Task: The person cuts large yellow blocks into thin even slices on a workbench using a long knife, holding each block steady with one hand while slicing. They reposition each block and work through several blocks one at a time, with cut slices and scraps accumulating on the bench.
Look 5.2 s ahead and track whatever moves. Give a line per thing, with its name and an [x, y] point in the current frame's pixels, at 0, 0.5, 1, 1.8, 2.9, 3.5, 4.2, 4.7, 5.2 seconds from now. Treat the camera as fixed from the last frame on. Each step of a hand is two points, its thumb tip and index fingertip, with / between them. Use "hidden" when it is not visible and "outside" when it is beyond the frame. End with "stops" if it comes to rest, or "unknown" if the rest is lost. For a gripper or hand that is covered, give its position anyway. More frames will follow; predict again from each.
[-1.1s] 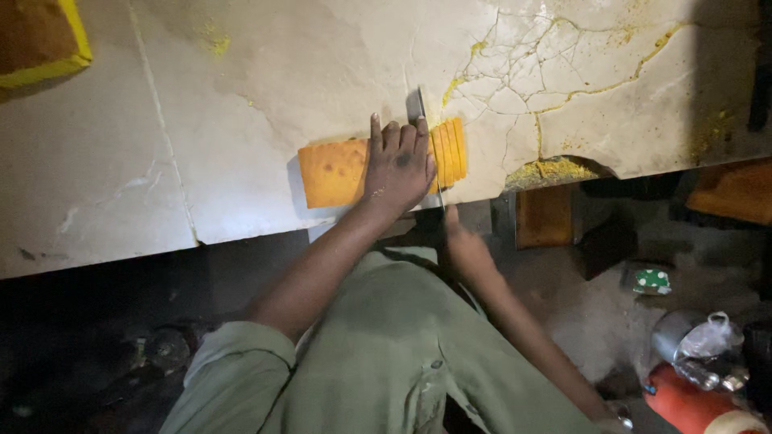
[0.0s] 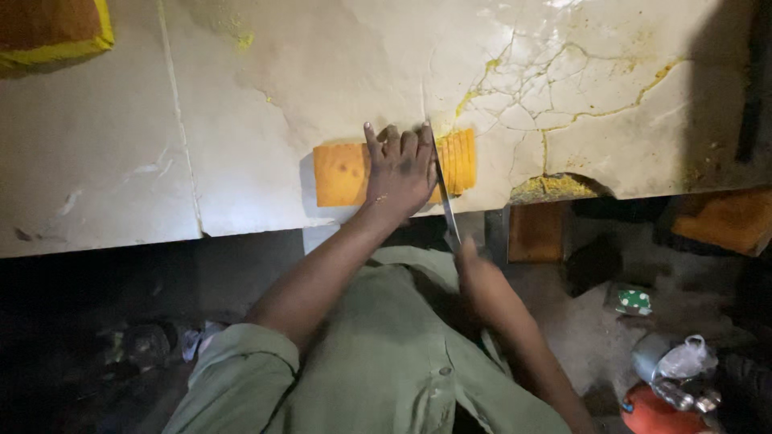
long knife: [445, 199] [426, 117] [429, 157] [419, 123] [430, 213] [434, 223] [430, 218] [396, 139] [396, 137]
left hand: [433, 165]/[424, 124] [424, 159]/[415, 118] [425, 164]/[414, 123] [416, 158]/[404, 118] [411, 167]/[398, 125] [406, 167]/[392, 125] [400, 167]/[386, 127] [392, 162]/[378, 122] [389, 155]/[374, 117]
right hand: [458, 270]/[465, 240] [429, 208]/[446, 170] [440, 239]/[451, 202] [421, 212]/[436, 174] [443, 272]/[448, 252] [438, 298]/[450, 253] [436, 267]/[441, 259] [408, 237]/[422, 188] [402, 222]/[418, 183]

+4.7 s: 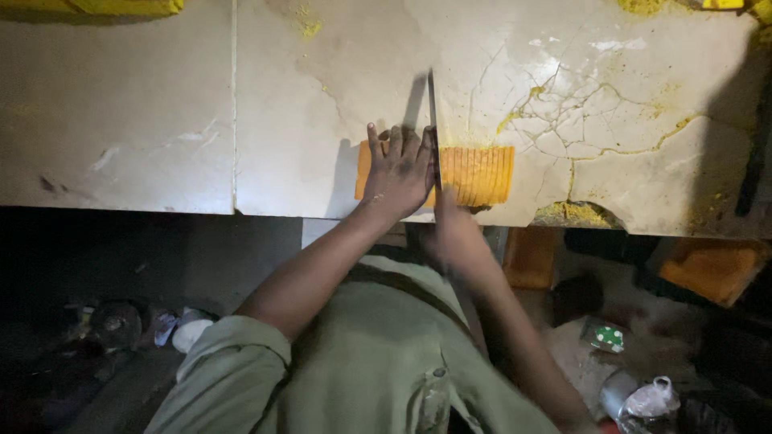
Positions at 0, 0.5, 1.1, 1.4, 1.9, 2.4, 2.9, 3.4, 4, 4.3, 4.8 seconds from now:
long knife: [434, 147] [432, 145] [425, 190] [425, 120] [423, 175] [429, 234] [415, 148] [413, 138] [411, 169] [402, 150] [403, 133]
left hand: [430, 168]/[424, 128] [428, 161]/[420, 123] [422, 165]/[415, 123] [420, 160]/[415, 119] [418, 169]/[412, 127] [413, 174]/[408, 130] [408, 167]/[403, 126] [404, 167]/[399, 125] [402, 165]/[395, 124] [396, 164]/[391, 122] [395, 161]/[390, 120]
right hand: [432, 244]/[452, 197] [425, 228]/[445, 192] [428, 272]/[444, 231] [418, 220]/[439, 177] [421, 254]/[439, 220] [427, 288]/[433, 279] [413, 235]/[429, 205] [412, 230]/[427, 194] [404, 252]/[428, 217] [400, 237]/[411, 204] [400, 223]/[418, 184]

